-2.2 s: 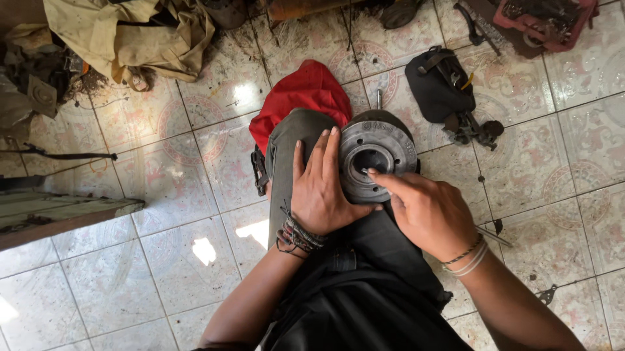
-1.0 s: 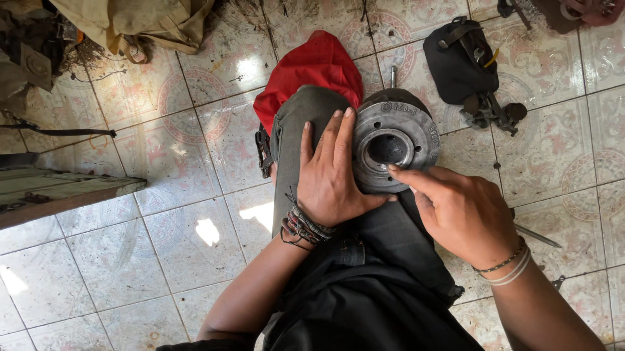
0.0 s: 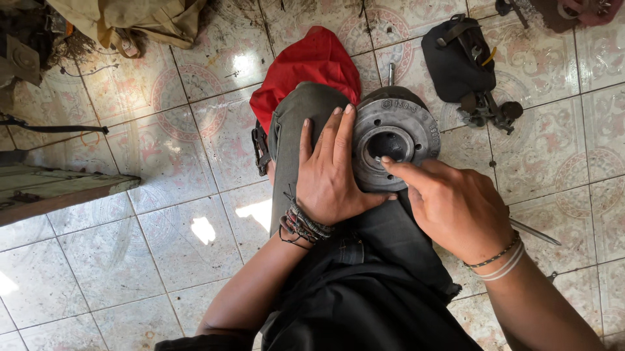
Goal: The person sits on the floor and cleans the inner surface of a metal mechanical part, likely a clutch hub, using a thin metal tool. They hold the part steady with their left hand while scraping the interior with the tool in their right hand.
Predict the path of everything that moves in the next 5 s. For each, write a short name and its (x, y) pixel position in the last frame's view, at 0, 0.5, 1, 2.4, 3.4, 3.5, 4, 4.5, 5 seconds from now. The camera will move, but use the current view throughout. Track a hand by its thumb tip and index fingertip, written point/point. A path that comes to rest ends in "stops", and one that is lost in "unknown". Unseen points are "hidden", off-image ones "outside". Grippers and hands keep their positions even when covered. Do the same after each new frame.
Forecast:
long thin metal scraping tool: (469, 201) (473, 202) (474, 206) (462, 200) (458, 210) (445, 202) (444, 201) (448, 207) (443, 210)
right hand: (415, 188)/(384, 160) (416, 188)/(385, 162) (417, 193)/(388, 168) (408, 183)/(380, 157) (414, 190)/(387, 164) (407, 183)/(379, 157) (405, 180)/(378, 156) (406, 185)/(380, 159) (404, 193)/(380, 160)

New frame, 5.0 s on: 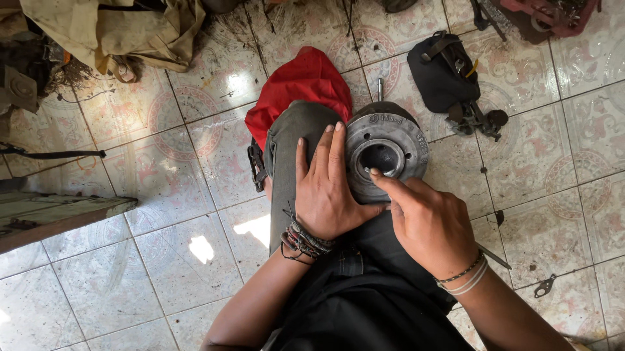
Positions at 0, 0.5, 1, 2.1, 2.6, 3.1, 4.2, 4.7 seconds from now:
long thin metal scraping tool: (437, 218) (436, 217) (428, 216) (416, 220) (411, 224) (416, 225) (409, 223) (406, 225)
right hand: (398, 203)/(374, 173) (400, 200)/(374, 171) (394, 191)/(373, 167) (383, 202)/(374, 177) (387, 210)/(371, 176) (394, 213)/(371, 177) (387, 205)/(364, 169) (388, 205)/(364, 171)

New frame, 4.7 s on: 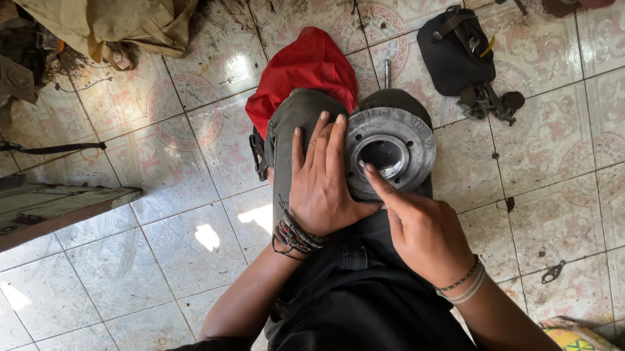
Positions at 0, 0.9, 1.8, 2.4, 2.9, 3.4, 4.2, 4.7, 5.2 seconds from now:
left hand: (394, 200)/(341, 119) (394, 201)/(341, 119) (388, 187)/(339, 122) (394, 184)/(332, 129) (400, 201)/(334, 129) (389, 211)/(355, 114) (391, 200)/(350, 111) (378, 197)/(350, 112) (385, 196)/(351, 114)

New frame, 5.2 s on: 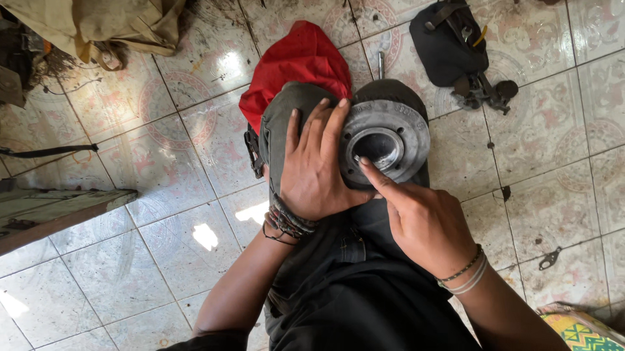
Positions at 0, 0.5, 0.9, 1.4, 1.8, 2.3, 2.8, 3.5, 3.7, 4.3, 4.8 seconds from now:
long thin metal scraping tool: (413, 217) (411, 219) (424, 219) (426, 208) (421, 216) (431, 212) (445, 207) (479, 200) (495, 196) (504, 168) (505, 155)
left hand: (381, 186)/(344, 104) (374, 185)/(343, 104) (388, 193)/(346, 106) (390, 191)/(346, 105) (385, 186)/(343, 104) (388, 193)/(344, 104) (389, 192)/(345, 104) (385, 197)/(345, 104) stops
right hand: (396, 196)/(362, 161) (396, 200)/(361, 163) (404, 202)/(371, 167) (395, 194)/(366, 159) (397, 198)/(364, 163) (409, 201)/(368, 166) (409, 197)/(364, 165) (440, 192)/(385, 164) (447, 184)/(389, 163) (455, 168)/(400, 156) (451, 160)/(399, 154)

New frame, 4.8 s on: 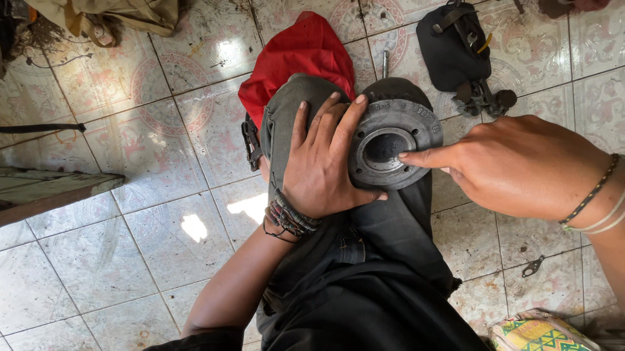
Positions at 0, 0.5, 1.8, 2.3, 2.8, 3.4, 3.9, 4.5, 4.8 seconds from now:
long thin metal scraping tool: (518, 163) (514, 152) (512, 137) (513, 146) (507, 174) (506, 170) (507, 174) (507, 176) (504, 172)
right hand: (462, 165)/(408, 156) (465, 154)/(399, 152) (473, 146)/(406, 161) (471, 149)/(405, 154) (470, 171)/(398, 160) (465, 171)/(398, 162) (461, 173)/(406, 162) (463, 172)/(405, 158) (468, 171)/(400, 158)

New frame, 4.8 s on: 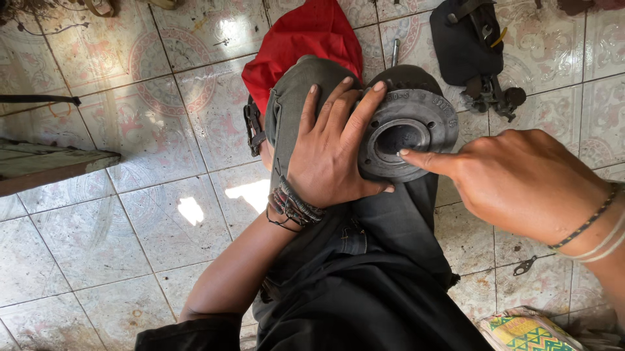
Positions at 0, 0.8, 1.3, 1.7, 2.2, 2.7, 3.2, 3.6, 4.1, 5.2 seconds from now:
long thin metal scraping tool: (518, 171) (518, 178) (515, 176) (518, 181) (519, 182) (490, 182) (484, 183) (492, 190) (479, 185) (450, 187)
right hand: (480, 168)/(409, 150) (465, 168)/(403, 152) (467, 173)/(402, 156) (462, 173)/(405, 156) (460, 173)/(403, 155) (434, 174)/(388, 152) (437, 174)/(384, 148) (438, 180)/(392, 154) (431, 175)/(386, 148) (415, 174)/(379, 142)

